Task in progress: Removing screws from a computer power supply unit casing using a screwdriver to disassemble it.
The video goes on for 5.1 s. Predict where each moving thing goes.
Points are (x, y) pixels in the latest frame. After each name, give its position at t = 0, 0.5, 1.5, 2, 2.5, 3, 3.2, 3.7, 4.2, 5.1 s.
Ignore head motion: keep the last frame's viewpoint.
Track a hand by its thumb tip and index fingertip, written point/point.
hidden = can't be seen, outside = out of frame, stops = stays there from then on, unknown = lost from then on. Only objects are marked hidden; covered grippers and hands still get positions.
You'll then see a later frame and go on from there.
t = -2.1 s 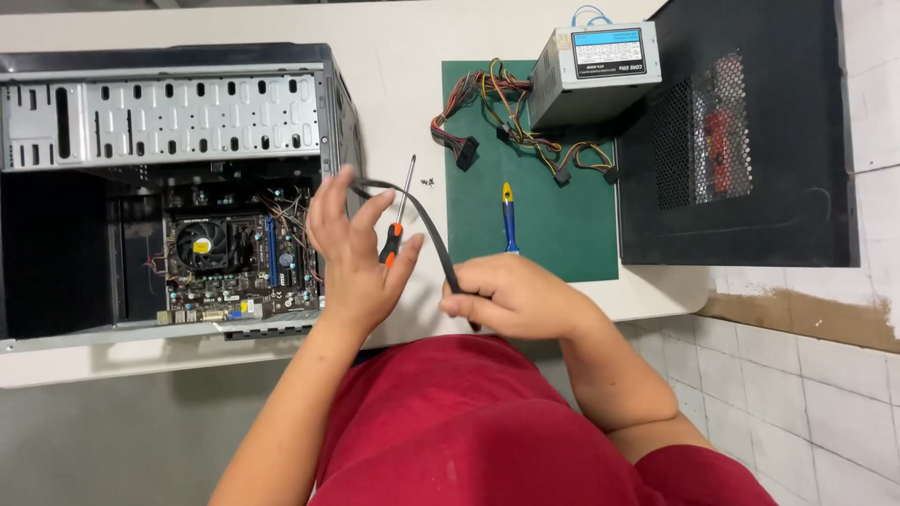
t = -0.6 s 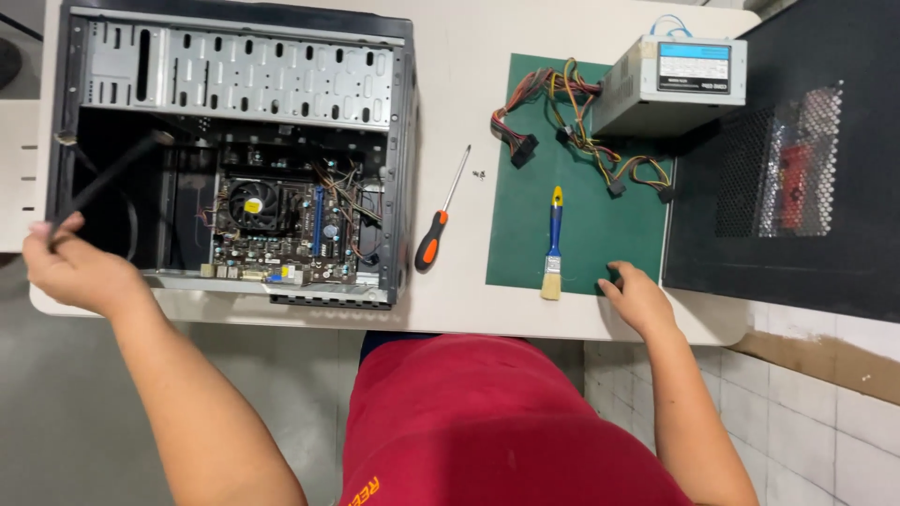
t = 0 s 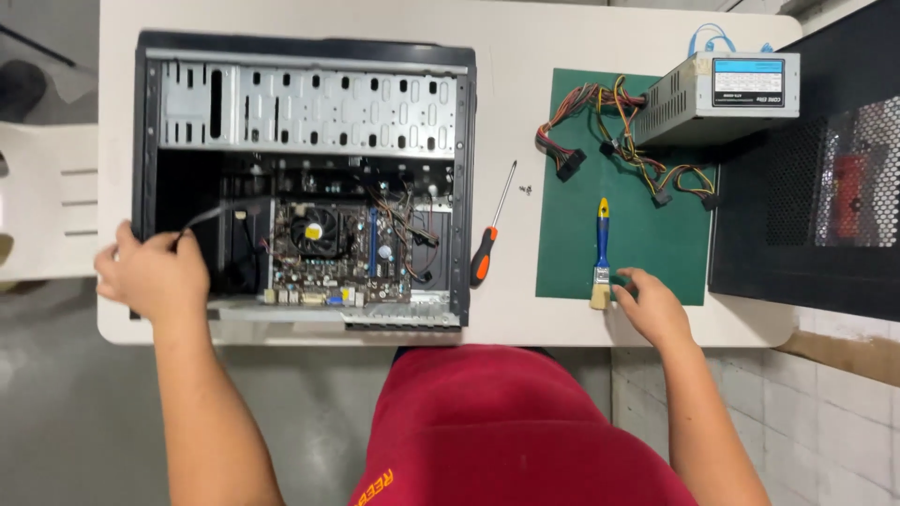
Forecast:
black flat SATA cable: (205, 216) (207, 189) (213, 195) (213, 195) (213, 195) (213, 195) (213, 195) (213, 195) (213, 195) hidden
left hand: (181, 236)/(176, 234) (176, 209)/(175, 212) (461, 294)/(415, 229) (461, 286)/(416, 225) (459, 288)/(418, 226) (459, 290)/(412, 225) (460, 297)/(411, 232) (479, 279)/(436, 218) (605, 167)/(612, 121) (591, 181)/(590, 137)
right hand: (617, 287)/(620, 274) (599, 295)/(601, 283) (627, 273)/(624, 261) (631, 271)/(627, 261) (634, 268)/(631, 260) (634, 269)/(630, 262) (633, 272)/(629, 263) (635, 273)/(635, 264) (636, 282)/(637, 275) (635, 280)/(636, 273)

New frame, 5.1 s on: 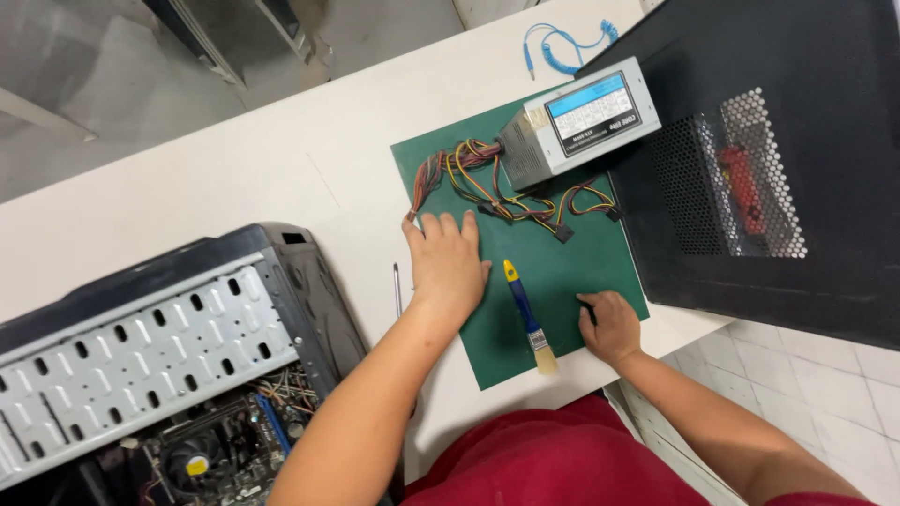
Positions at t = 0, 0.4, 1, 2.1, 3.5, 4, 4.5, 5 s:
grey power supply unit with colored wires: (579, 124) (579, 124) (579, 124) (579, 124) (555, 138) (593, 193) (642, 334) (709, 350)
left hand: (487, 266)/(466, 216) (471, 258)/(451, 224) (484, 265)/(470, 230) (448, 242)/(445, 222) (454, 233)/(455, 215) (475, 244)/(452, 216) (517, 389)/(488, 375) (472, 390)/(466, 385)
right hand: (583, 308)/(580, 299) (581, 320)/(579, 312) (581, 311)/(578, 305) (556, 327)/(561, 311) (590, 180)/(546, 88) (585, 235)/(593, 140) (640, 368)/(633, 301) (732, 395)/(725, 333)

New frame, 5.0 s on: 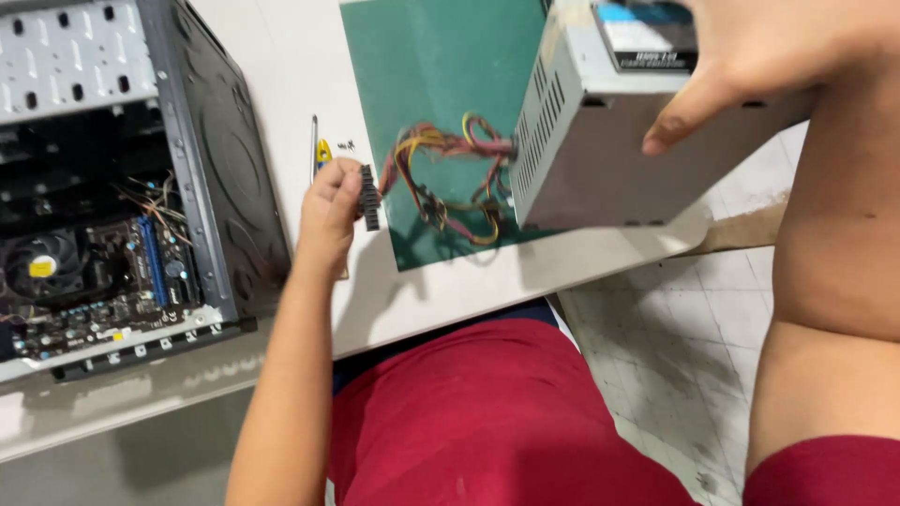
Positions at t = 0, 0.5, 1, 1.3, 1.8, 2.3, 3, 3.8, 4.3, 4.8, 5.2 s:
grey power supply unit with colored wires: (633, 126) (620, 157) (592, 144) (563, 134) (530, 111) (522, 125) (520, 122) (521, 127) (523, 153) (523, 171) (525, 168)
left hand: (357, 174)/(359, 189) (370, 209)/(433, 192) (457, 222)/(486, 221) (472, 240)/(489, 243) (389, 93)/(383, 93) (402, 116)/(404, 126) (419, 141)/(427, 155) (449, 212)/(438, 187) (445, 177)/(432, 142) (449, 168)/(433, 140) (515, 225)/(420, 189)
right hand: (651, 151)/(644, 82) (631, 149)/(562, 67) (604, 181)/(556, 73) (581, 161)/(555, 53) (525, 166)/(535, 134) (504, 184)/(504, 163) (506, 187)/(544, 144) (532, 188)/(483, 79) (482, 96)/(523, 94) (434, 100)/(456, 90) (435, 78)/(460, 75)

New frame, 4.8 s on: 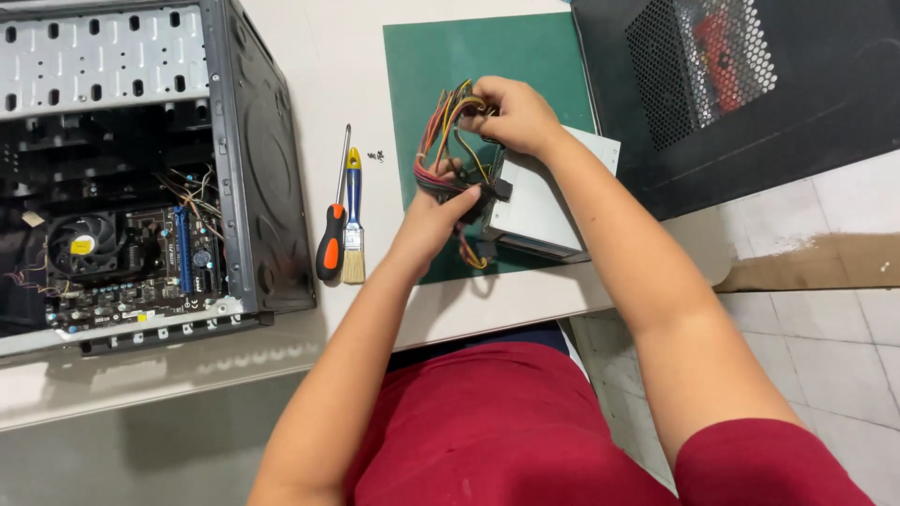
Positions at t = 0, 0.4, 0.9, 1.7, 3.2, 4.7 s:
grey power supply unit with colored wires: (546, 197) (547, 193) (540, 203) (505, 199) (496, 170) (496, 170)
orange and black screwdriver: (337, 212) (337, 212) (337, 212) (337, 212) (484, 220) (686, 198)
left hand: (474, 188)/(461, 160) (534, 249)/(444, 206) (587, 248)/(528, 203) (463, 273)/(464, 172) (486, 209)/(483, 176) (538, 228)/(557, 227)
right hand: (465, 122)/(487, 114) (468, 101)/(492, 100) (484, 79)/(512, 88) (540, 79)/(542, 79) (466, 199)/(463, 170) (650, 193)/(655, 190)

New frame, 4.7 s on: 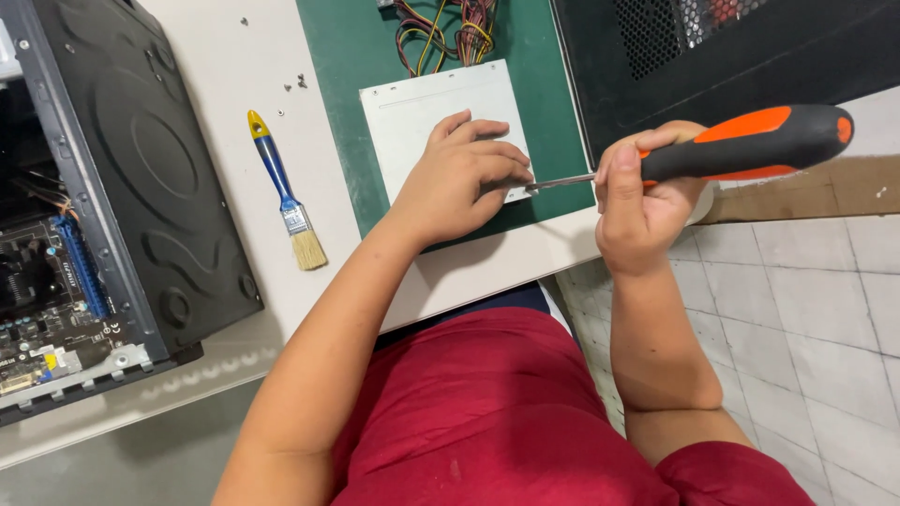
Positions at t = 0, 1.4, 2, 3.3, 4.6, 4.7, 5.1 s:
orange and black screwdriver: (689, 157) (588, 208) (557, 167) (580, 169) (591, 176) (596, 178) (500, 89)
left hand: (505, 188)/(527, 185) (514, 228)/(533, 213) (515, 216)/(519, 217) (517, 215)/(517, 210) (514, 212)/(525, 208) (517, 215)/(521, 209) (513, 203)/(493, 212)
right hand: (637, 142)/(643, 138) (514, 229)/(527, 218) (534, 184)/(614, 130) (550, 144)/(601, 126) (535, 164)/(667, 154) (550, 153)/(673, 138) (510, 168)/(700, 2)

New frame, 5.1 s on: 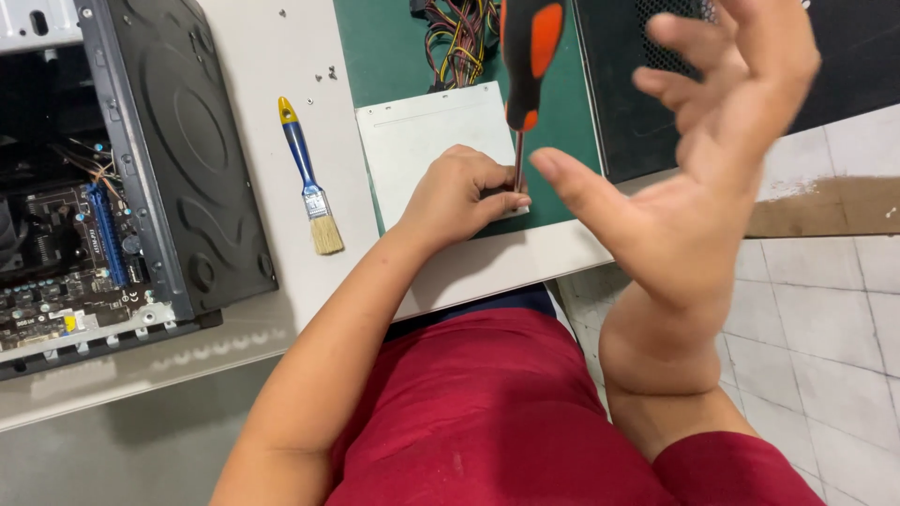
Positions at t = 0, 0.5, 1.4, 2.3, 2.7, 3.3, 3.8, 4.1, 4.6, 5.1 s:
orange and black screwdriver: (526, 87) (571, 113) (604, 152) (619, 153) (615, 169) (607, 148) (623, 158) (617, 153) (604, 146) (605, 153)
left hand: (530, 199)/(509, 207) (519, 206)/(527, 209) (528, 207)/(540, 206) (525, 210)/(537, 201) (531, 216)/(531, 207) (530, 212)/(536, 201) (531, 214)/(537, 201) (528, 210)/(541, 203) (532, 215)/(530, 203) (532, 214)/(533, 203)
right hand: (539, 151)/outside (533, 104)/(619, 29) (577, 138)/(625, 85) (628, 176)/(722, 126) (574, 146)/(695, 118) (573, 126)/(675, 109) (595, 123)/(719, 97) (581, 133)/(666, 88) (571, 134)/(660, 91) (569, 146)/(654, 100)

